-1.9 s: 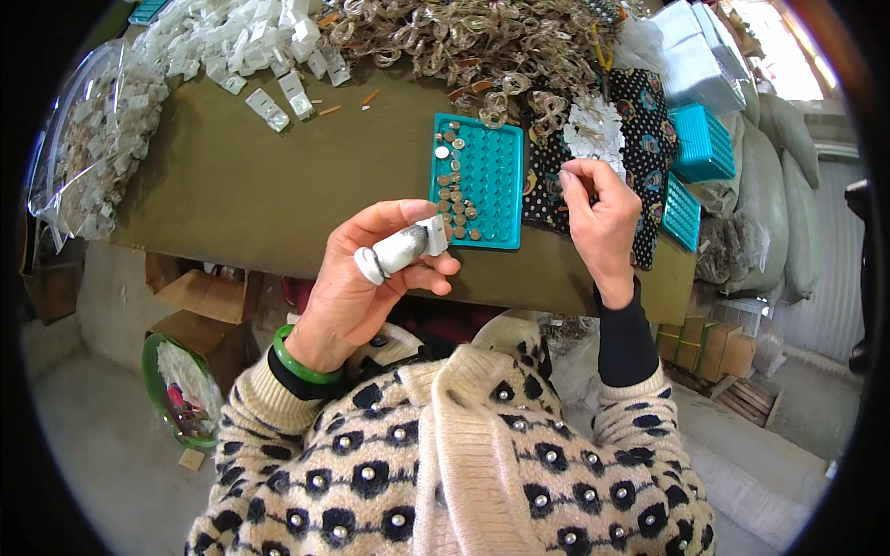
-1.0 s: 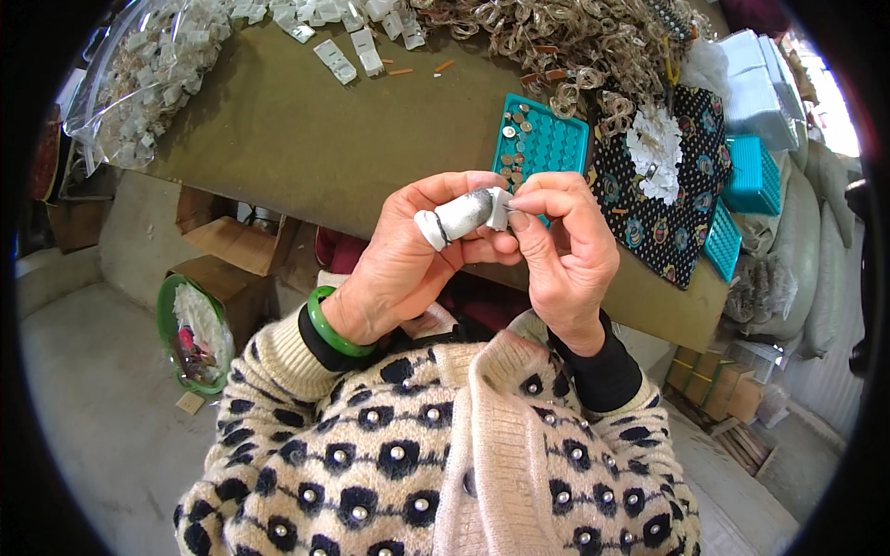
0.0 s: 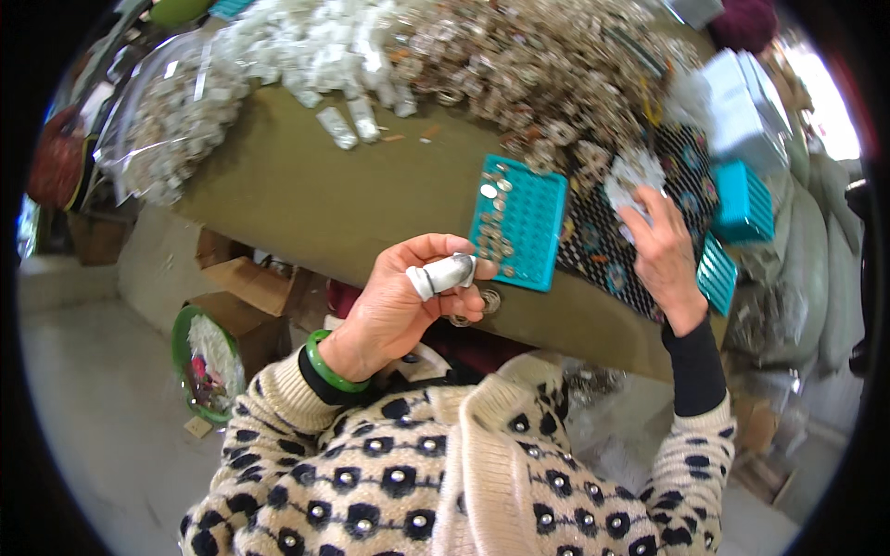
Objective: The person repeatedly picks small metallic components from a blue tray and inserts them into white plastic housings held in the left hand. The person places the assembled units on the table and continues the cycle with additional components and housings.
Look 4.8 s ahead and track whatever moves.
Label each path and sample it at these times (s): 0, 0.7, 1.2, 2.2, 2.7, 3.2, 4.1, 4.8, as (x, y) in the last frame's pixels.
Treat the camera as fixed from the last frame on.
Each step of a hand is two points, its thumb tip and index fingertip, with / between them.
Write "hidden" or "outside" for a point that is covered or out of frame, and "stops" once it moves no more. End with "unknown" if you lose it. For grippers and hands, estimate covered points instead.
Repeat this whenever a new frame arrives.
white plastic battery housing: (469, 268) hidden hidden (423, 241) (416, 240) (409, 243) (421, 243) (423, 247)
white hinged plastic battery housing: (337, 128) (344, 128) (399, 185) (466, 223) (443, 221) (439, 221) (467, 227) (466, 232)
coiled wire light with small circuit board: hidden (632, 203) (493, 221) (478, 240) (471, 248) (470, 255) (478, 245) (472, 245)
left hand: (451, 252)/(469, 247) (340, 131)/(331, 104) (379, 172)/(368, 164) (461, 248)/(453, 212) (443, 243)/(441, 219) (435, 241)/(436, 225) (444, 251)/(452, 219) (460, 248)/(447, 220)
right hand: (644, 229)/(629, 209) (647, 199)/(641, 188) (489, 237)/(500, 216) (482, 249)/(491, 237) (483, 256)/(485, 247) (483, 263)/(485, 255) (489, 245)/(488, 238) (495, 260)/(479, 252)

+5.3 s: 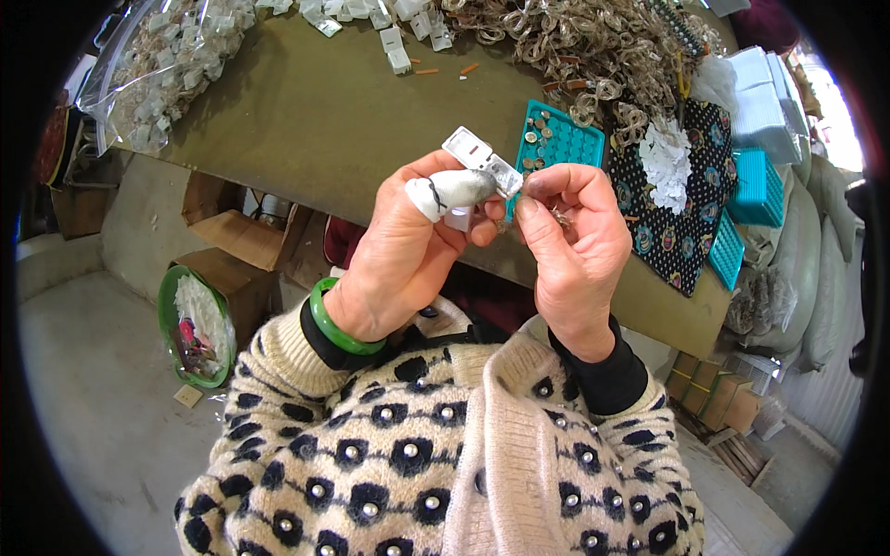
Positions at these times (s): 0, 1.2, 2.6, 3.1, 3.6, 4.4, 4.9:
white hinged plastic battery housing: (484, 163) (462, 216) (503, 186) (506, 184) (521, 194) (495, 195) (483, 201)
coiled wire light with small circuit board: (553, 213) (466, 265) hidden hidden hidden (489, 255) (502, 234)
silver button cell battery: hidden hidden hidden (545, 194) (521, 210) hidden hidden
left hand: (464, 168)/(486, 152) (450, 231)/(462, 212) (489, 203)/(498, 174) (495, 204)/(501, 177) (506, 217)/(513, 190) (490, 202)/(490, 188) (476, 196)/(491, 193)
right hand: (525, 199)/(538, 185) (575, 221)/(583, 213) (561, 220)/(547, 191) (554, 199)/(553, 190) (530, 220)/(536, 207) (575, 204)/(577, 193) (548, 230)/(553, 218)

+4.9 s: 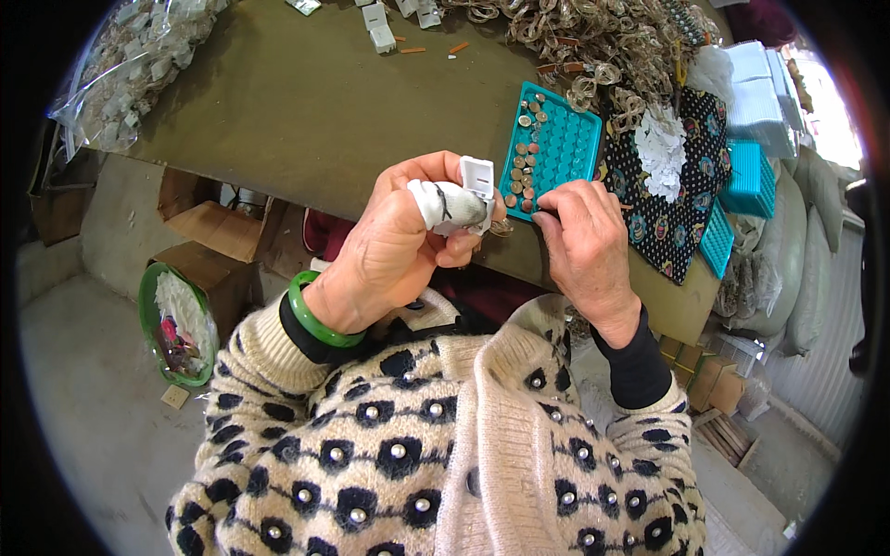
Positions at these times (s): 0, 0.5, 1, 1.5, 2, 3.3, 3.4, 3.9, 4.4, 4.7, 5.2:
white hinged plastic battery housing: (477, 192) (503, 173) (521, 170) (516, 170) (525, 178) (504, 183) (497, 180) (489, 201) (406, 148) (451, 170) (468, 177)
coiled wire light with small circuit board: (498, 228) (496, 242) (494, 255) hidden hidden (486, 263) (481, 251) (470, 215) (458, 174) (476, 181) hidden
silver button cell battery: hidden (545, 207) (550, 190) (524, 183) hidden hidden hidden hidden hidden hidden hidden
left hand: (470, 187)/(485, 183) (495, 181)/(508, 170) (493, 187)/(515, 154) (485, 186)/(503, 168) (490, 202)/(508, 178) (484, 195)/(484, 176) (470, 185)/(474, 168) (461, 178)/(469, 187) (353, 168)/(387, 111) (418, 176)/(448, 132) (437, 184)/(465, 140)
right hand: (540, 219)/(547, 207) (552, 211)/(552, 200) (554, 196)/(564, 180) (529, 186)/(541, 176) (525, 199)/(541, 172) (516, 174)/(522, 157) (501, 185)/(506, 163) (468, 204)/(484, 172) (648, 205)/(644, 182) (664, 210)/(660, 189) (654, 203)/(652, 194)

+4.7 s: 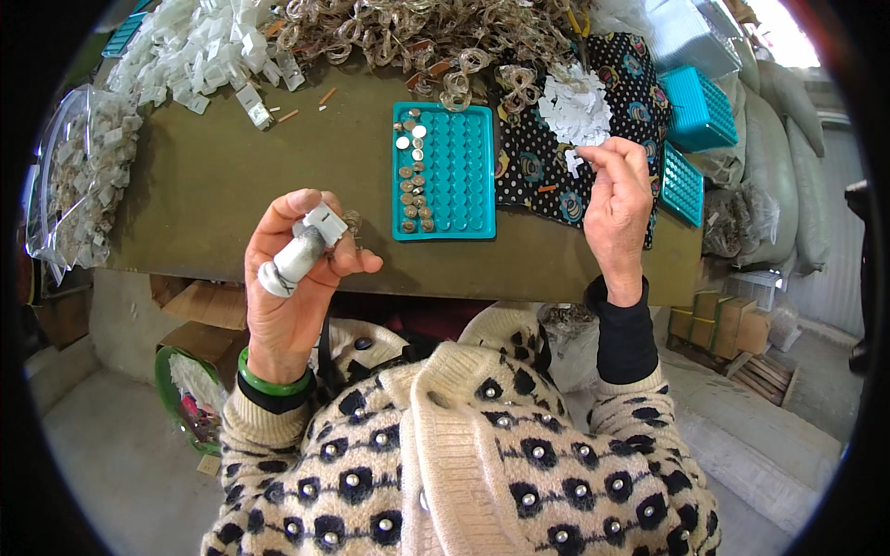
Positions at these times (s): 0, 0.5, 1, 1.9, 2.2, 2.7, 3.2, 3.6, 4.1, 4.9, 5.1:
white hinged plastic battery housing: (324, 225) (347, 224) (357, 235) (360, 225) (362, 224) (379, 227) (369, 201) (343, 218) (314, 207) (296, 206) (293, 206)
coiled wire light with small circuit board: (350, 227) hidden hidden hidden hidden hidden (380, 271) (362, 264) (352, 253) (337, 234) hidden
coiled wire light with small circuit board: hidden hidden hidden hidden hidden hidden hidden (480, 61) (403, 82) (381, 118) (373, 149)
coiled wire light with orange strip: hidden hidden hidden hidden hidden hidden hidden hidden (398, 70) (360, 103) (357, 111)
small white plastic tab: (572, 161) (569, 166) (544, 183) (381, 212) (382, 212) hidden hidden hidden hidden hidden hidden
left hand: (290, 244)/(317, 190) (316, 242)/(337, 190) (326, 249)/(352, 197) (315, 225)/(359, 190) (324, 224)/(354, 199) (347, 225)/(363, 203) (320, 191)/(364, 168) (313, 196)/(333, 181) (306, 192)/(324, 172) (301, 182)/(320, 152) (305, 185)/(316, 144)
right hand: (601, 176)/(588, 156) (586, 173)/(579, 164) (550, 184)/(553, 177) (380, 215)/(383, 205) (383, 213)/(389, 206) (401, 220)/(399, 213) (471, 72)/(494, 44) (484, 46)/(485, 29) (404, 55)/(395, 48) (387, 75)/(372, 66) (380, 106)/(366, 97)

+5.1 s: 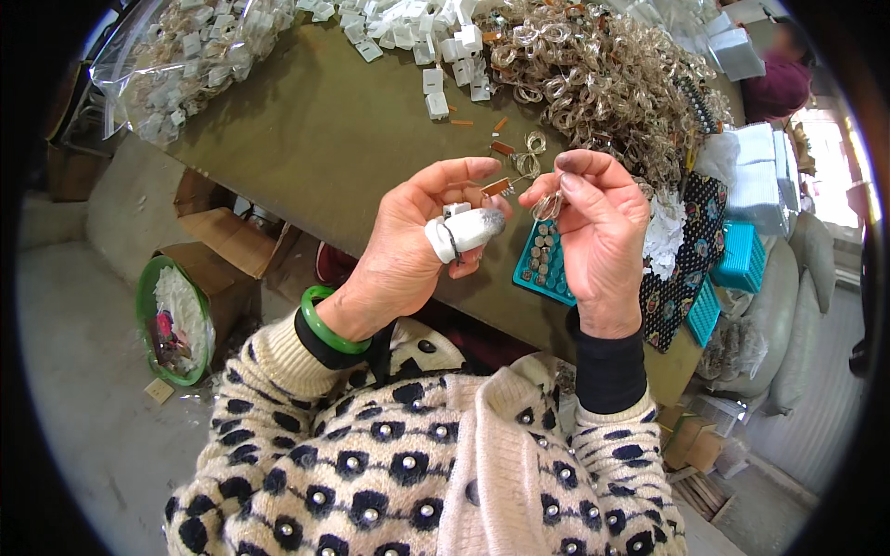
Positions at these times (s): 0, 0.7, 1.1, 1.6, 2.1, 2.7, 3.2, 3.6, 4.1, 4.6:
white hinged plastic battery housing: (456, 213) (463, 270) (468, 310) hidden hidden hidden (487, 236) (474, 228) hidden hidden
white hinged plastic battery housing: (435, 93) (435, 93) (435, 93) (445, 92) (439, 116) (514, 208) (521, 217) (510, 208) (498, 202) (490, 199)
coiled wire light with small circuit board: (545, 204) (524, 236) (523, 277) (510, 232) (517, 215) (544, 234) (537, 244) (524, 234) (517, 237) (510, 235)
left hand: (484, 204)/(500, 171) (490, 234)/(501, 221) (485, 258)/(510, 275) (461, 98)/(442, 81) (419, 134)/(433, 114) (488, 227)/(508, 199) (509, 254)/(512, 219) (507, 244)/(502, 216) (489, 225)/(489, 206) (479, 210)/(489, 193)
right hand: (568, 175)/(560, 160) (529, 242)/(534, 232) (541, 287)/(550, 280) (517, 247)/(523, 231) (529, 230)/(525, 217) (551, 246)/(560, 237) (550, 251)/(549, 253) (536, 260)/(539, 251) (523, 245)/(531, 241) (514, 240)/(531, 229)

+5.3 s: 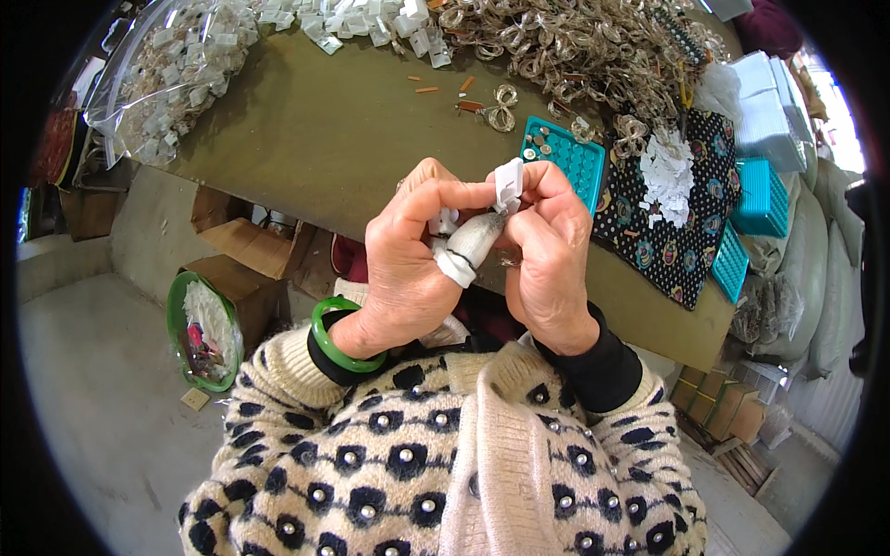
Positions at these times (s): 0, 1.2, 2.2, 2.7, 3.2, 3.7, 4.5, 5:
white hinged plastic battery housing: (446, 220) hidden (436, 198) (436, 198) (434, 201) (437, 206) hidden hidden
white hinged plastic battery housing: (508, 188) (471, 180) (485, 176) (488, 172) (489, 173) (491, 179) (495, 162) (497, 176)
coiled wire light with small circuit board: hidden (453, 265) (481, 259) (488, 255) (477, 255) (480, 264) (506, 251) (496, 269)
silver button cell battery: hidden hidden (557, 168) (552, 168) (512, 188) (484, 193) hidden hidden
silver button cell battery: hidden hidden hidden hidden hidden hidden (542, 158) (503, 190)
left hand: (495, 220)/(495, 193) (438, 190)/(464, 174) (466, 194)/(481, 167) (475, 194)/(484, 165) (482, 203)/(485, 168) (483, 206)/(487, 176) (467, 174)/(490, 153) (461, 184)/(489, 169)
right hand: (506, 218)/(499, 180) (567, 160)/(565, 148) (569, 166)/(567, 159) (566, 173)/(563, 168) (520, 199)/(523, 180) (504, 211)/(498, 193) (549, 161)/(555, 158) (511, 189)/(515, 180)

